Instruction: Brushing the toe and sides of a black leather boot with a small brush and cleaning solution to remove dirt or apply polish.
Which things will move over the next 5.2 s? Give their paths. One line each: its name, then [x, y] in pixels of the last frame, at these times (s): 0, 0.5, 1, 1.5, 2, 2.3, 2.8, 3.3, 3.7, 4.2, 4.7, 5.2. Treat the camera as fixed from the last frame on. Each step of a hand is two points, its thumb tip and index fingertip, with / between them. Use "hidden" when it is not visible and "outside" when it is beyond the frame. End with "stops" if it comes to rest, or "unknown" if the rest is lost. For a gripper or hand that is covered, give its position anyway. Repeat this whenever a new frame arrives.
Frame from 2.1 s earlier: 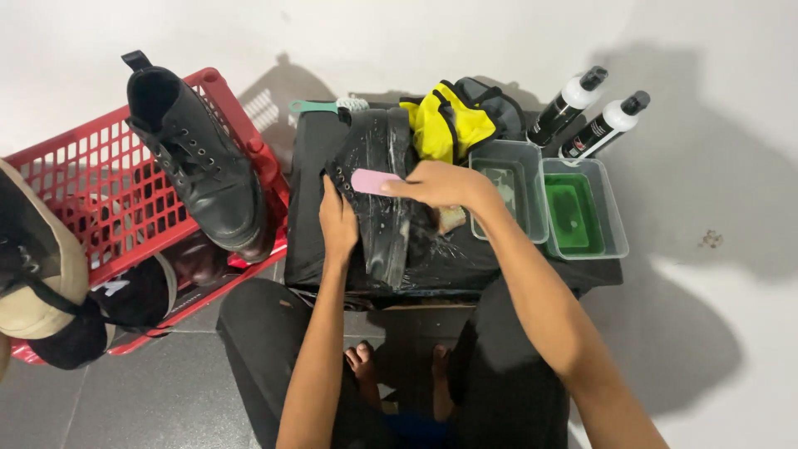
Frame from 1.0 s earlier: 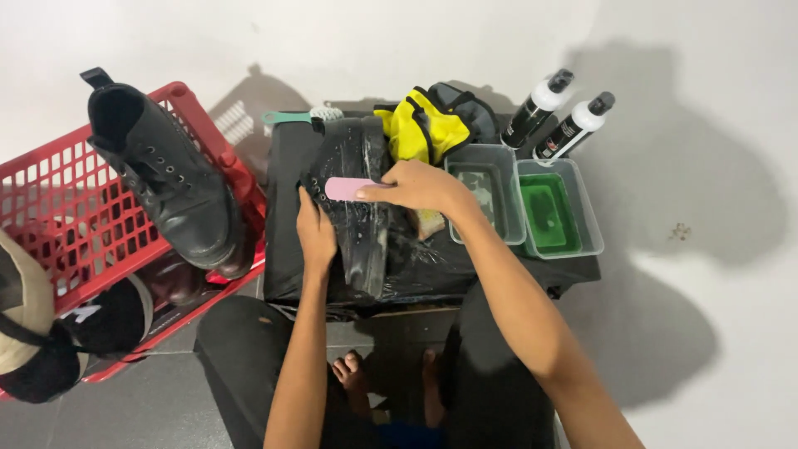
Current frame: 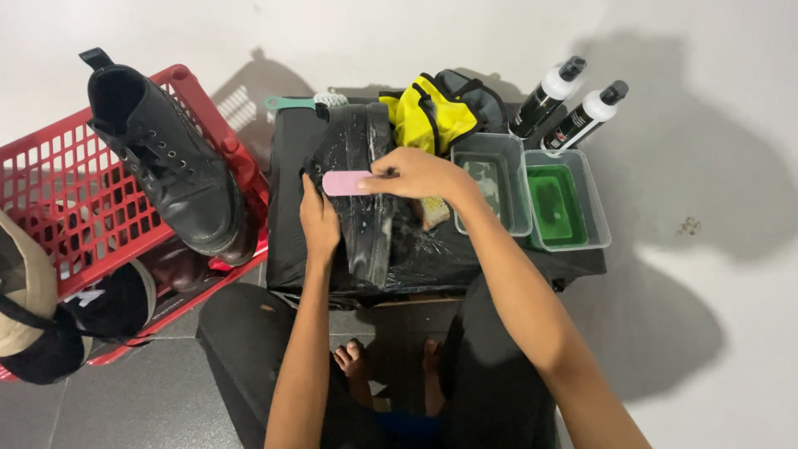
small pink brush: [347, 183] [349, 179] [351, 152] [375, 129] [356, 157] [338, 171] [350, 161] [345, 163] [349, 147] [366, 140] [361, 156] [356, 166]
right hand: [356, 186]/[394, 190] [359, 183]/[399, 188] [354, 158]/[391, 179] [378, 133]/[417, 154] [361, 165]/[400, 180] [350, 170]/[384, 187] [352, 163]/[394, 185] [356, 164]/[385, 188] [350, 156]/[387, 171] [368, 143]/[402, 167] [366, 145]/[403, 172] [365, 156]/[401, 182]

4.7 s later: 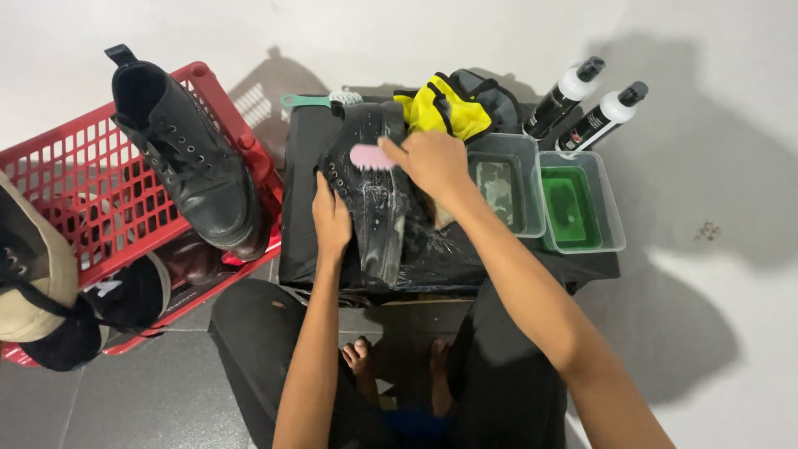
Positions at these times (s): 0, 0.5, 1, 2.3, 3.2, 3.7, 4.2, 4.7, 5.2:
small pink brush: [373, 156] [367, 166] [361, 176] [369, 141] [378, 150] [376, 164] [376, 173] [377, 171] [371, 177]
right hand: [378, 144]/[414, 173] [376, 156]/[412, 183] [375, 170]/[402, 197] [377, 141]/[411, 163] [388, 151]/[413, 176] [389, 163]/[408, 189] [384, 172]/[421, 194] [385, 167]/[424, 189] [379, 173]/[416, 192]

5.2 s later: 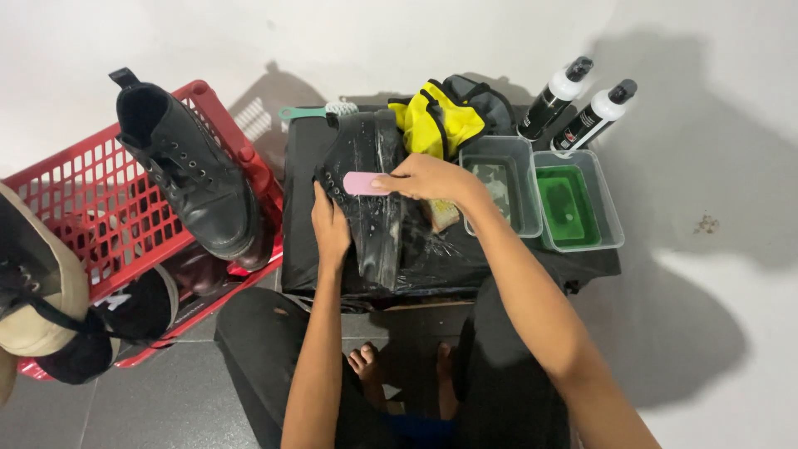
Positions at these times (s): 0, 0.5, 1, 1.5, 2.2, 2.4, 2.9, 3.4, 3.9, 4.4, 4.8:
small pink brush: [367, 183] [366, 154] [371, 138] [385, 161] [365, 178] [362, 138] [360, 153] [358, 208] [366, 196] [365, 187] [370, 189]
right hand: [375, 179]/[412, 195] [372, 157]/[400, 180] [377, 138]/[397, 161] [396, 163]/[409, 172] [387, 177]/[367, 166] [383, 145]/[367, 134] [378, 155]/[363, 144] [376, 207]/[361, 201] [377, 219]/[365, 205] [380, 196]/[366, 174] [384, 202]/[368, 171]

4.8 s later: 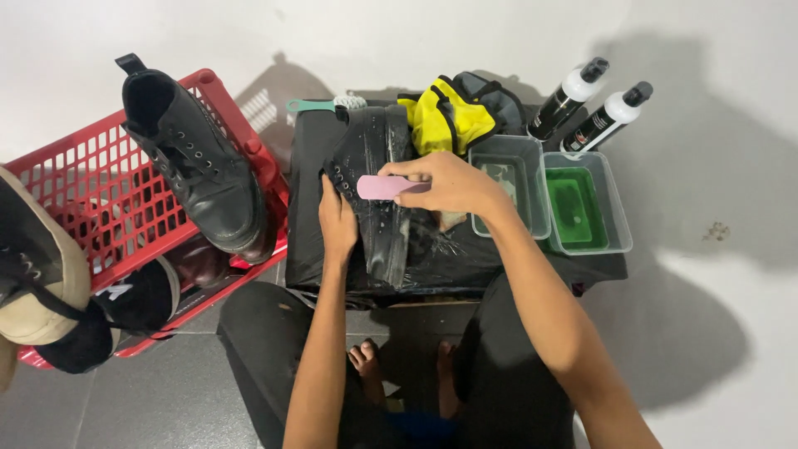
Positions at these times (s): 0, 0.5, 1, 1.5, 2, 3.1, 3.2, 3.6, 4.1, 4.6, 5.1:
small pink brush: [382, 187] [376, 209] [376, 198] [382, 190] [378, 184] [358, 201] [365, 200] [360, 198] [362, 197] [360, 174] [360, 168]
right hand: [396, 200]/[379, 168] [378, 210]/[405, 203] [378, 191]/[407, 199] [387, 185]/[418, 197] [378, 173]/[418, 183] [356, 197]/[390, 199] [364, 195]/[397, 196] [355, 194]/[393, 199] [370, 171]/[399, 187] [365, 152]/[382, 165] [367, 152]/[381, 161]

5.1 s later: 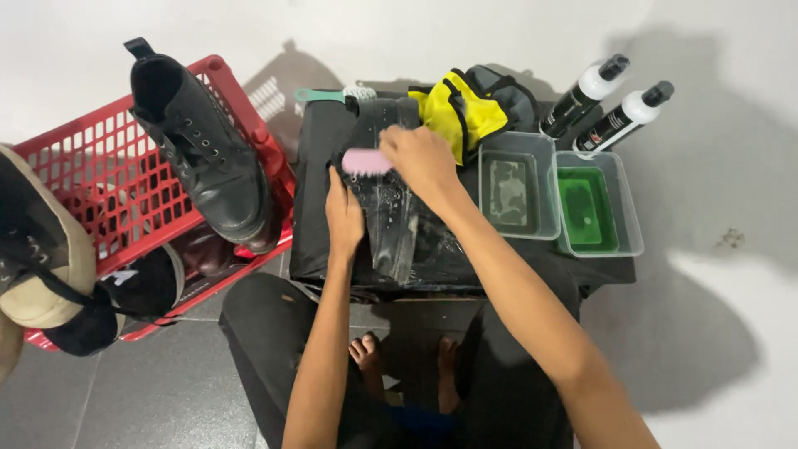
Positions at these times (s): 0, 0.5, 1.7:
small pink brush: [367, 161] [375, 141] [381, 167]
right hand: [375, 144]/[388, 153] [392, 121]/[405, 138] [403, 178]/[375, 160]

